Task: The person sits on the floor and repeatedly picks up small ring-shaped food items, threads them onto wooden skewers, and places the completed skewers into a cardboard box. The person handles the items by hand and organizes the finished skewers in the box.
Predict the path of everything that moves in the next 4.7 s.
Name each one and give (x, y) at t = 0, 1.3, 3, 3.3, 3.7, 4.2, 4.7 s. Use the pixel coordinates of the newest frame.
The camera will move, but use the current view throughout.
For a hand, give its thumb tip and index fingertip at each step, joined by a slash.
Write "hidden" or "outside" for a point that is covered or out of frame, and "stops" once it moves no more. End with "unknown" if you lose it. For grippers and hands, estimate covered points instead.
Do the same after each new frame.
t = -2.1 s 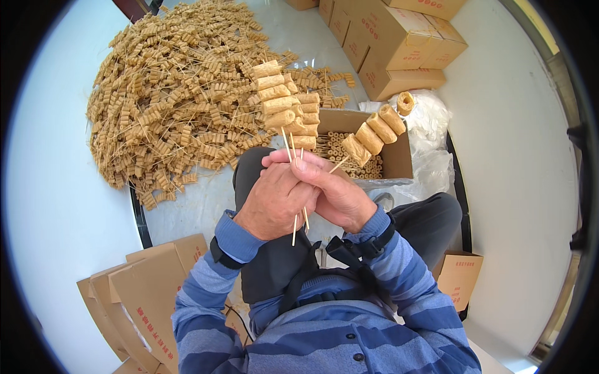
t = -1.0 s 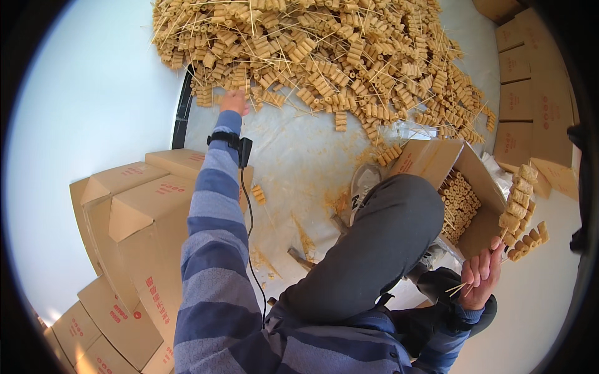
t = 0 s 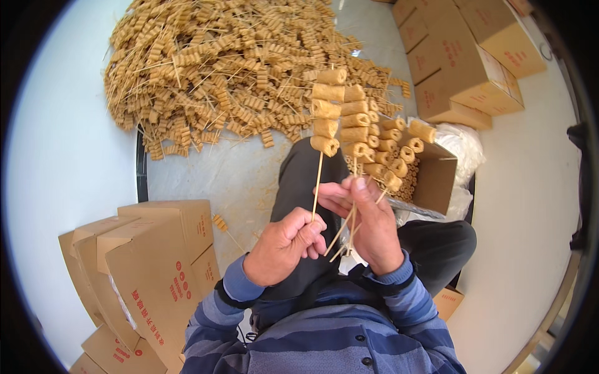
bunch of skewers with tan food rolls: (363, 136) (385, 231) (342, 235) (342, 239) (350, 251) (353, 248) (354, 254)
left hand: (315, 226)/(320, 229) (349, 232)/(356, 197) (319, 238)/(353, 195) (327, 260)/(361, 185) (337, 279)/(375, 195) (322, 257)/(367, 202) (340, 272)/(381, 209)
right hand: (364, 179)/(345, 184) (388, 266)/(369, 275) (380, 261)/(364, 260) (384, 267)/(367, 268) (377, 282)/(355, 296) (380, 279)/(359, 307) (363, 282)/(362, 316)

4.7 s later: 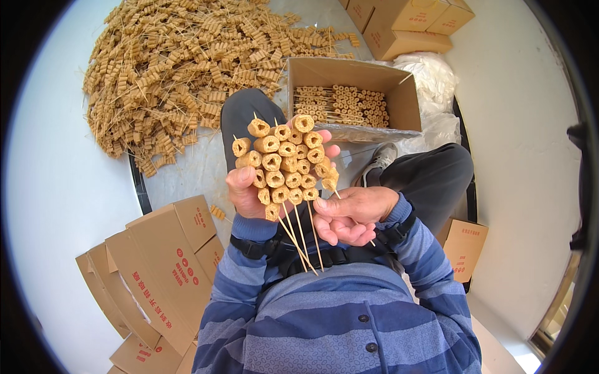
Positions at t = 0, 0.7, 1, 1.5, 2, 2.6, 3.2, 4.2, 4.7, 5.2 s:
bunch of skewers with tan food rolls: (283, 164) (280, 143) (286, 150) (293, 152) (295, 151) (291, 131) (331, 70) (312, 88) (311, 97) (302, 97)
left hand: (251, 168)/(302, 118) (266, 159)/(289, 103) (280, 162)/(295, 110) (299, 172)/(310, 111) (298, 159)/(309, 112) (265, 139)/(288, 103) (314, 55)/(339, 56) (298, 73)/(293, 68) (300, 77)/(295, 71) (292, 75)/(286, 73)
right hand: (315, 199)/(333, 243) (270, 210)/(297, 105) (267, 209)/(292, 106) (279, 208)/(290, 113) (280, 206)/(303, 108) (290, 169)/(321, 111) (331, 94)/(345, 60) (325, 94)/(316, 74) (317, 108)/(310, 86) (297, 102)/(298, 94)

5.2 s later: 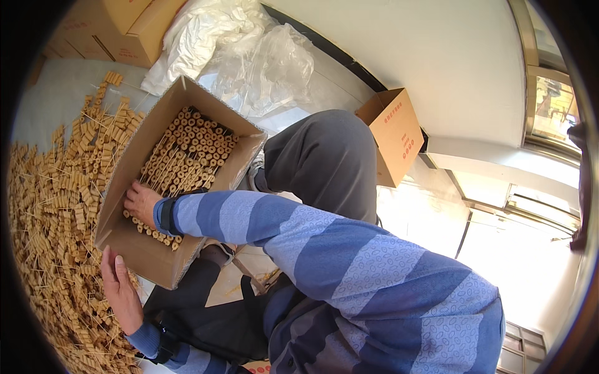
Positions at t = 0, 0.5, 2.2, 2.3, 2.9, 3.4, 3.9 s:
bunch of skewers with tan food rolls: hidden hidden hidden hidden hidden (125, 315) (116, 365)
left hand: (115, 257)/(109, 246) (119, 254)/(108, 243) (134, 331)/(137, 326) (125, 333)/(129, 328) (110, 322)/(118, 321) (124, 315)/(129, 315) outside/(121, 368)
right hand: (141, 217)/(134, 208) (145, 212)/(140, 207) (168, 185)/(168, 179) (175, 186)/(176, 180) (206, 185)/(205, 180) (198, 202)/(195, 197) (154, 355)/(146, 339)

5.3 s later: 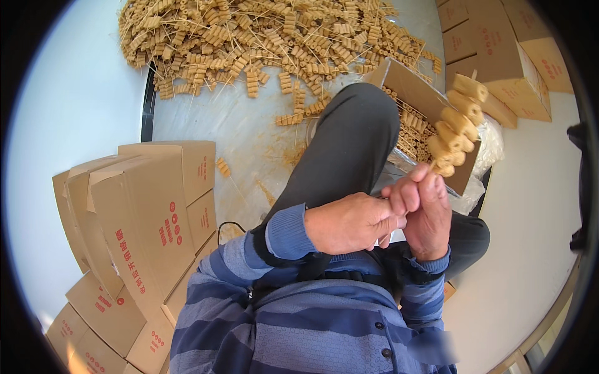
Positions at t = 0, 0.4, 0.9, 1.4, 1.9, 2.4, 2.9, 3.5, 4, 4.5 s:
bunch of skewers with tan food rolls: (456, 129) (445, 101) (435, 108) (425, 111) (422, 116) (422, 121) (436, 115) (431, 138) (455, 178) (445, 200)
pair of skewers with tan food rolls: (294, 108) (294, 108) (293, 112) (293, 114) (275, 121) (224, 118) (269, 116) (406, 123) (434, 148) (422, 178)
left hand: (398, 222)/(395, 226) (277, 84)/(279, 84) (301, 108)/(297, 107) (299, 131)/(292, 134) (271, 152)/(270, 151) (231, 152)/(231, 152) (259, 150)/(268, 153) (372, 205)/(379, 225) (398, 242)/(399, 252) (415, 217)/(425, 171)
right hand: (436, 171)/(417, 170) (449, 138)/(433, 139) (437, 139)/(423, 143) (424, 142)/(411, 149) (420, 148)/(408, 154) (417, 153)/(405, 159) (431, 149)/(421, 156) (414, 181)/(382, 158) (424, 223)/(401, 227) (416, 239)/(392, 241)

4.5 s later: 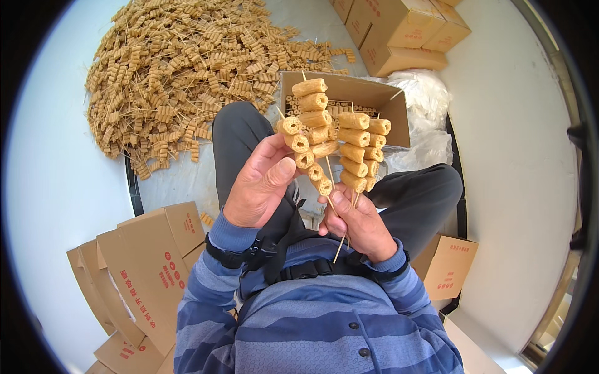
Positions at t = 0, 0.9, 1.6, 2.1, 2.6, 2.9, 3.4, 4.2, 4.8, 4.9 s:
bunch of skewers with tan food rolls: (332, 142) (304, 159) (307, 162) (301, 167) (296, 166) (273, 115) (283, 113) (314, 130) (327, 142) (352, 117)
pair of skewers with tan food rolls: (309, 138) (276, 154) (290, 164) (289, 169) hidden hidden hidden hidden hidden hidden
left hand: (285, 161)/(296, 130) (258, 149)/(274, 120) (277, 162)/(297, 128) (271, 171)/(303, 136) (274, 163)/(307, 138) (245, 111)/(281, 96) (256, 107)/(290, 96) (280, 129)/(307, 106) (309, 136)/(339, 116) (331, 109)/(350, 93)
right hand: (335, 190)/(319, 204) (332, 202)/(317, 205) (324, 200)/(325, 207) (330, 189)/(339, 187) (311, 208)/(318, 204) (369, 135)/(365, 128) (365, 120)/(364, 121) (362, 171)/(351, 180) (359, 190)/(345, 192) (370, 190)/(358, 182)

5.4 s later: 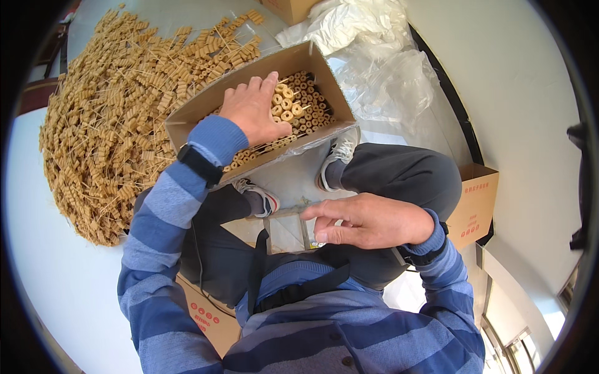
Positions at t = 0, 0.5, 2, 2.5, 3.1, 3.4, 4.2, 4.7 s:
bunch of skewers with tan food rolls: (279, 105) (311, 111) (313, 122) (315, 119) (310, 120) stops
left hand: (282, 126)/(270, 73) (318, 132)/(313, 92) (296, 130)/(303, 102) (305, 125)/(304, 109) (279, 94)/(271, 81) (111, 166)/(116, 157) (100, 209)/(110, 211) (99, 211)/(109, 206)
right hand: (323, 238)/(307, 214) (319, 233)/(312, 208) (311, 228)/(307, 202) (311, 220)/(309, 195) (314, 191)/(314, 173) (317, 187)/(320, 173) (301, 181)/(307, 175) (298, 184)/(308, 180)

